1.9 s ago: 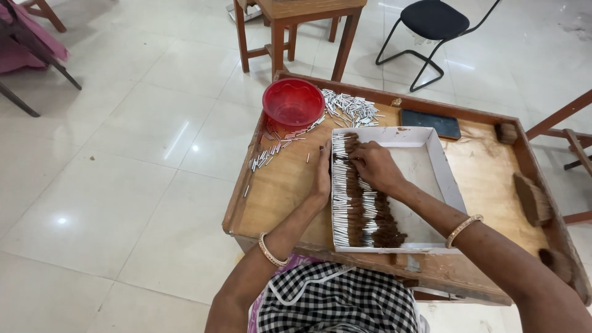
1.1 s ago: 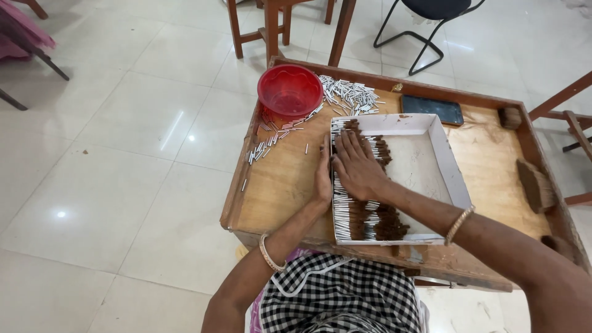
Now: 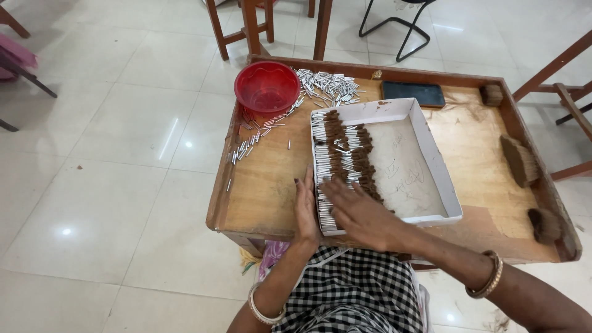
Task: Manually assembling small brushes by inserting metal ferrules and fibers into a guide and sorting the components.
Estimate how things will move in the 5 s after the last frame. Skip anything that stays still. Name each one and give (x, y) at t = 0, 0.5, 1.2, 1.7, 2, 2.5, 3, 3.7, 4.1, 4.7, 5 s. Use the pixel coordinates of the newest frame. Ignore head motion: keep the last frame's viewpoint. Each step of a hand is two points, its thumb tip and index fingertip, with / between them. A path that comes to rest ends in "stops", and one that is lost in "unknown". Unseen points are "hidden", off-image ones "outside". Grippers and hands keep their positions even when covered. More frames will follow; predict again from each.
left hand: (295, 180)/(309, 166) (290, 142)/(309, 131) (289, 144)/(309, 133) (290, 145)/(309, 134) (290, 145)/(309, 134) (290, 144)/(309, 135) (291, 144)/(307, 133) (289, 145)/(309, 135) stops
right hand: (331, 212)/(325, 185) (317, 142)/(310, 129) (331, 139)/(329, 132) (343, 155)/(338, 142) (347, 141)/(344, 136) (324, 126)/(309, 114) (323, 127)/(313, 124) (338, 137)/(331, 126) (373, 188)/(361, 192) (384, 206)/(364, 205) (391, 190)/(363, 183)

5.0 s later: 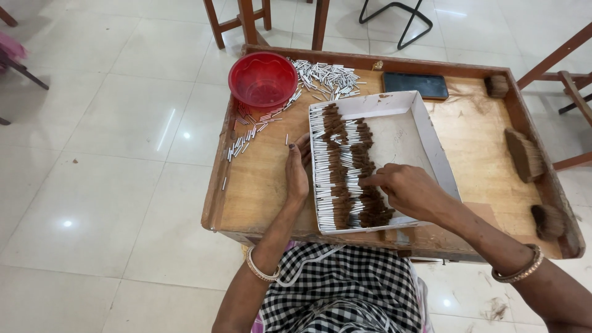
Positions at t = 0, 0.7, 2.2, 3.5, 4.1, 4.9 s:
white cardboard tray of brush heads: (379, 163) (378, 162) (374, 159) (411, 104) (427, 67) (418, 69)
left hand: (289, 144)/(310, 134) (289, 143)/(310, 134) (292, 142)/(305, 124) (339, 99)/(343, 111) (388, 101)/(385, 106) (334, 175)/(339, 172)
right hand: (394, 190)/(365, 182) (385, 170)/(355, 153) (344, 134)/(334, 121) (501, 120)/(495, 105) (499, 40)/(477, 30) (457, 167)/(443, 149)

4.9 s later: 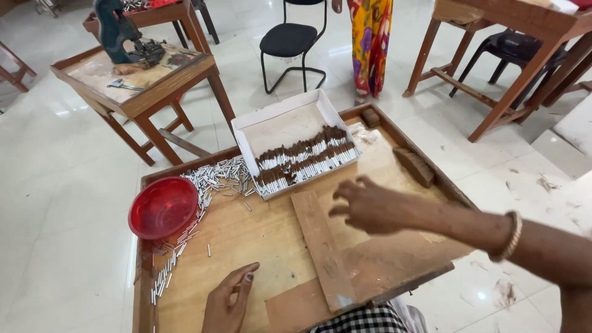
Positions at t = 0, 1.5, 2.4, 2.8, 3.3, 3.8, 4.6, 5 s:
white cardboard tray of brush heads: (295, 143) (295, 143) (295, 143) (295, 143) (295, 143) (294, 143) (295, 105) (287, 90)
left hand: (250, 278)/(257, 268) outside/(180, 299) (207, 320)/(203, 296) (197, 321)/(189, 303) (256, 224)/(240, 205) (252, 168)/(253, 180) (239, 123)/(250, 134) (228, 110)/(241, 123)

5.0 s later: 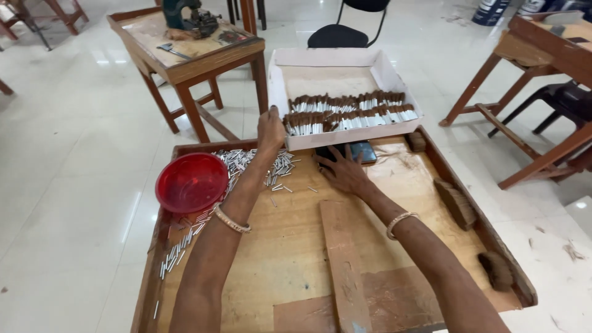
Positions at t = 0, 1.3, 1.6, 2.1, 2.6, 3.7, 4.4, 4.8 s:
white cardboard tray of brush heads: (342, 98) (343, 136) (338, 124) stops
red plastic bowl: (191, 184) (191, 184) (191, 184) (201, 171) (168, 179) (181, 153) (163, 151) (153, 144)
pile of silver metal ferrules: (259, 166) (259, 166) (259, 166) (259, 166) (226, 152) (184, 145) (155, 163) (140, 156)
left hand: (274, 105)/(283, 123) (289, 149)/(290, 150) (171, 175)/(130, 169) (172, 173)/(154, 175) (140, 197)/(124, 180) (160, 166)/(139, 153) (144, 170)/(124, 163) (137, 166)/(114, 157)
right hand: (321, 173)/(318, 157) (261, 223)/(272, 187) (264, 244)/(267, 204) (253, 196)/(271, 167) (212, 164)/(227, 139) (166, 140)/(174, 134) (227, 178)/(244, 148) (188, 159)/(200, 131)

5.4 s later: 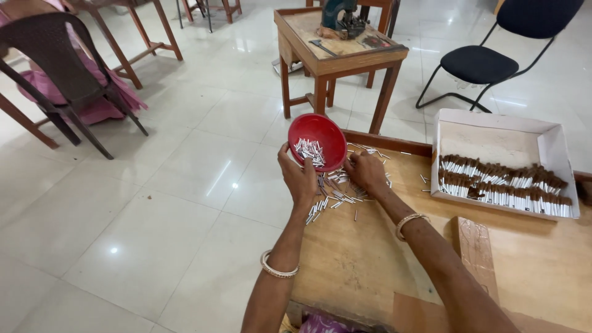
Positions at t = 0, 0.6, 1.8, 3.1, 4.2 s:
red plastic bowl: (317, 143) (330, 154) (323, 143) (303, 137) (307, 139)
pile of silver metal ferrules: (310, 153) (330, 163) (325, 151) (302, 147) (308, 147)
left hand: (306, 158)/(287, 143) (314, 165)/(302, 152) (308, 156)/(293, 146) (295, 153)/(277, 141) (298, 155)/(283, 144)
right hand: (343, 160)/(350, 159) (360, 147)/(374, 131) (344, 167)/(352, 153) (323, 161)/(329, 145) (346, 122)/(347, 117)

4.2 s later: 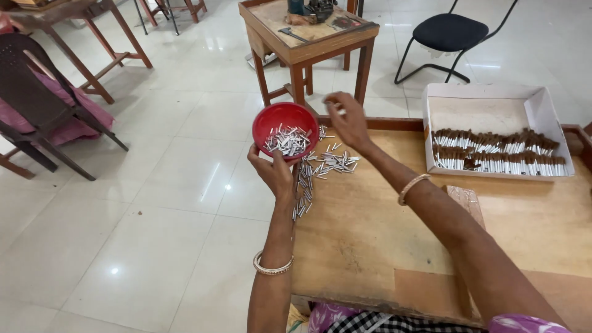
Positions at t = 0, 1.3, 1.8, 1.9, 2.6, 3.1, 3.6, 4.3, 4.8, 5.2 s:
red plastic bowl: (286, 132) (283, 131) (283, 131) (283, 131) (287, 129) (283, 130) (283, 127) (284, 128) (258, 214) outside
pile of silver metal ferrules: (288, 141) (285, 140) (284, 141) (285, 140) (286, 139) (285, 139) (284, 135) (286, 137) (262, 224) outside
left hand: (280, 150)/(263, 140) (274, 147)/(255, 137) (275, 146)/(256, 136) (274, 146)/(256, 136) (275, 146)/(257, 137) (276, 145)/(257, 135) (274, 144)/(254, 134) (274, 146)/(255, 136) (244, 253)/(215, 231) outside
right hand: (324, 109)/(325, 103) (311, 174)/(312, 142) (308, 152)/(308, 139) (309, 152)/(308, 143) (308, 105)/(313, 118) (339, 148)/(355, 129) (306, 137)/(311, 116) (310, 142)/(309, 129) (311, 186)/(310, 168) (310, 189)/(311, 173)

